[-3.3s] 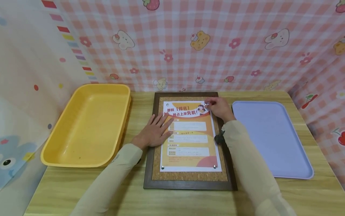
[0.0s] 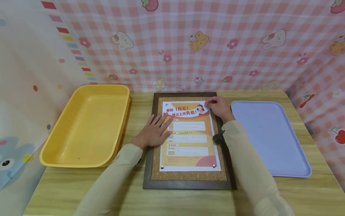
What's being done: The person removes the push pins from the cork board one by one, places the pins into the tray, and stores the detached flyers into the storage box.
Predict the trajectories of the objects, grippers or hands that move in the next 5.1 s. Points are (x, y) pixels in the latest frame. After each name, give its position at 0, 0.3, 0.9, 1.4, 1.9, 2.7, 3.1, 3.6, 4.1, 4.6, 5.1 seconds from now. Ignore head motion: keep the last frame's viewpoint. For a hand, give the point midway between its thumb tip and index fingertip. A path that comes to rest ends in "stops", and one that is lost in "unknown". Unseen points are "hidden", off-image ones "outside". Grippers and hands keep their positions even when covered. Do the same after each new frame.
silver push pin: (205, 104) (206, 103) (207, 103) (209, 103) (222, 104) (235, 104) (238, 105) (241, 107) stops
right hand: (204, 104) (204, 104) (205, 103) (206, 103) (219, 103) (231, 103) (234, 104) (236, 106) stops

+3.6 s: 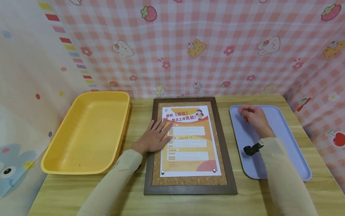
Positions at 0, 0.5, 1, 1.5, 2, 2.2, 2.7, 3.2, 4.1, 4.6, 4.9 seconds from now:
right hand: (235, 110) (236, 111) (236, 111) (235, 112) (235, 112) (235, 113) (235, 113) (235, 112) (226, 114) (217, 126) (210, 140)

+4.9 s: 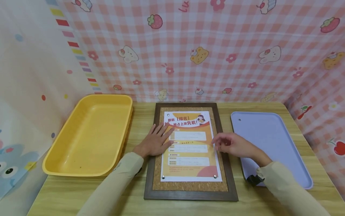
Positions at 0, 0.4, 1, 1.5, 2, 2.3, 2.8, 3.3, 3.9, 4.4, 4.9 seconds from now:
right hand: (212, 145) (208, 157) (210, 169) (211, 173) stops

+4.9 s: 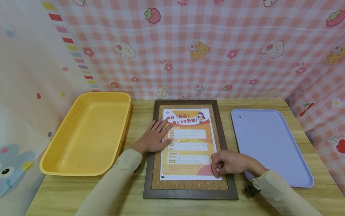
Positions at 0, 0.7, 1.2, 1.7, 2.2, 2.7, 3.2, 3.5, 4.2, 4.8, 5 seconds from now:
silver push pin: (215, 175) (215, 175) (215, 175) (215, 174) (213, 173) (213, 170) (213, 167) (212, 165) (216, 156) (225, 140) (228, 135)
right hand: (212, 174) (213, 174) (213, 174) (212, 172) (212, 169) (211, 166) (210, 163) (210, 163) (213, 154) (223, 138) (226, 133)

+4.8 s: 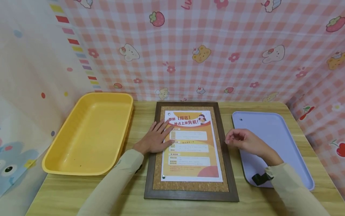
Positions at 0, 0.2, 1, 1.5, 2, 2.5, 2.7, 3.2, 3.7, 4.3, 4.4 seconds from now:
silver push pin: (226, 142) (229, 137) (244, 123) (246, 120) (245, 120) stops
right hand: (224, 140) (227, 135) (240, 122) stops

